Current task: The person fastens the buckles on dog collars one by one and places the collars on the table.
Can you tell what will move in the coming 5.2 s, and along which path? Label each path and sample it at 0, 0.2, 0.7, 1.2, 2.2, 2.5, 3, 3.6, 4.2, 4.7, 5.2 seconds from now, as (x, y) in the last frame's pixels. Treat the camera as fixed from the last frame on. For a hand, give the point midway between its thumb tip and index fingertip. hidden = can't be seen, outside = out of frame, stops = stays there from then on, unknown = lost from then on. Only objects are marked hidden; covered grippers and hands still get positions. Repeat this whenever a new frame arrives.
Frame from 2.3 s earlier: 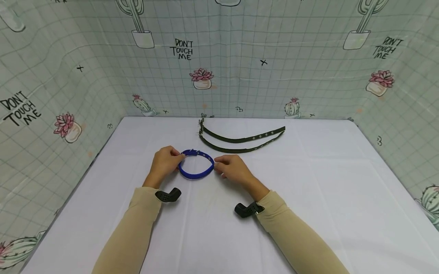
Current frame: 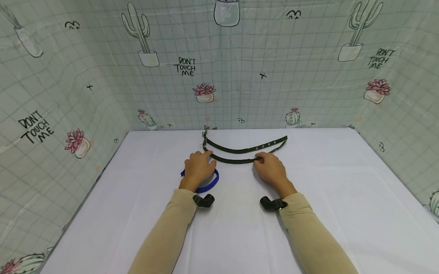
dark green dog collar: (239, 161) (238, 161) (238, 164) (238, 170) (240, 174) (241, 178) (246, 183) (246, 188) (245, 187) (245, 182) (244, 182)
left hand: (216, 155) (216, 155) (214, 156) (213, 159) (210, 146) (213, 146) (217, 145) (228, 149) (236, 153) (236, 155) (240, 160)
right hand: (257, 157) (256, 158) (257, 160) (261, 162) (272, 146) (274, 149) (274, 150) (258, 156) (253, 161) (251, 163) (249, 164)

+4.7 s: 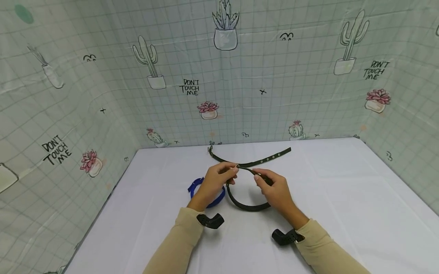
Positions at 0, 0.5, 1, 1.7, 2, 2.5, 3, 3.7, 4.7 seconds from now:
dark green dog collar: (248, 193) (247, 193) (249, 192) (251, 192) (251, 189) (252, 188) (254, 186) (250, 187) (246, 186)
left hand: (240, 167) (243, 172) (243, 165) (245, 165) (240, 162) (239, 161) (246, 162) (252, 168) (250, 167)
right hand: (254, 174) (252, 175) (251, 171) (249, 172) (250, 173) (252, 172) (257, 168) (262, 157) (263, 164)

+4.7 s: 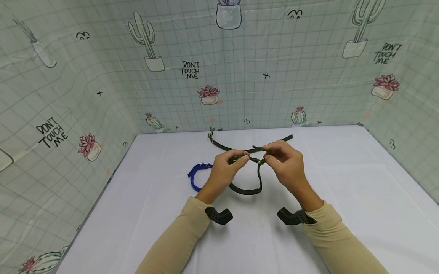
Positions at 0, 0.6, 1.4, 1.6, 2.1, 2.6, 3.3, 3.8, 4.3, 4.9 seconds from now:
dark green dog collar: (246, 174) (247, 173) (249, 177) (250, 176) (252, 179) (252, 172) (254, 170) (255, 172) stops
left hand: (251, 155) (252, 155) (249, 154) (246, 153) (245, 154) (236, 147) (237, 146) (244, 152) (250, 154) (253, 158)
right hand: (265, 152) (262, 155) (255, 155) (256, 153) (249, 157) (252, 156) (254, 154) (256, 157) (254, 160) (260, 161)

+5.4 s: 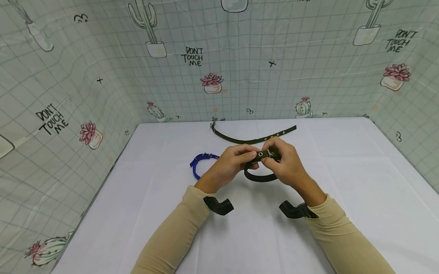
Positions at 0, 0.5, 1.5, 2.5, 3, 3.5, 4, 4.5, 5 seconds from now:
dark green dog collar: (261, 165) (257, 156) (258, 156) (260, 156) (259, 156) (256, 154) (256, 153) (254, 153) (251, 153)
left hand: (260, 153) (252, 144) (256, 150) (256, 155) (256, 154) (256, 151) (254, 151) (252, 151) (250, 147)
right hand: (263, 154) (258, 144) (260, 147) (259, 150) (259, 151) (258, 150) (256, 150) stops

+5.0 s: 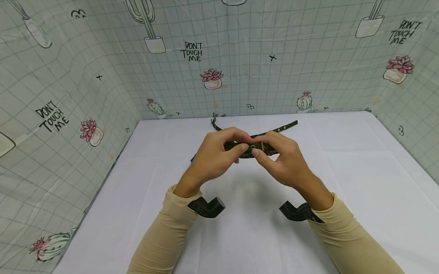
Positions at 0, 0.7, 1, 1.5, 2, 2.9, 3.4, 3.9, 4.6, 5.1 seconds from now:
dark green dog collar: (252, 149) (254, 150) (254, 149) (257, 150) (252, 154) (250, 152) (250, 151) (248, 157) (245, 156) (244, 157)
right hand: (253, 147) (261, 145) (262, 145) (264, 144) (261, 145) (266, 136) (266, 136) (262, 138) (262, 145) (260, 149)

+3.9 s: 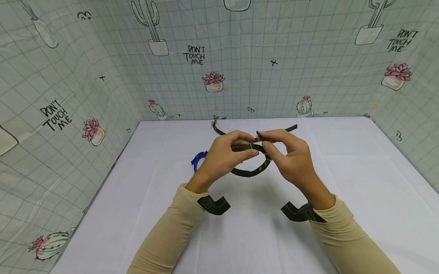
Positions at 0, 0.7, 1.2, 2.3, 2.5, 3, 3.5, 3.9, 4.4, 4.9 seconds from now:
left hand: (257, 146) (258, 147) (259, 147) (251, 140) (248, 137) (239, 133) (240, 149) (243, 152) (243, 160) (242, 160)
right hand: (263, 141) (263, 148) (260, 151) (259, 147) (260, 143) (262, 149) (266, 151) (267, 156) (263, 156) (263, 156)

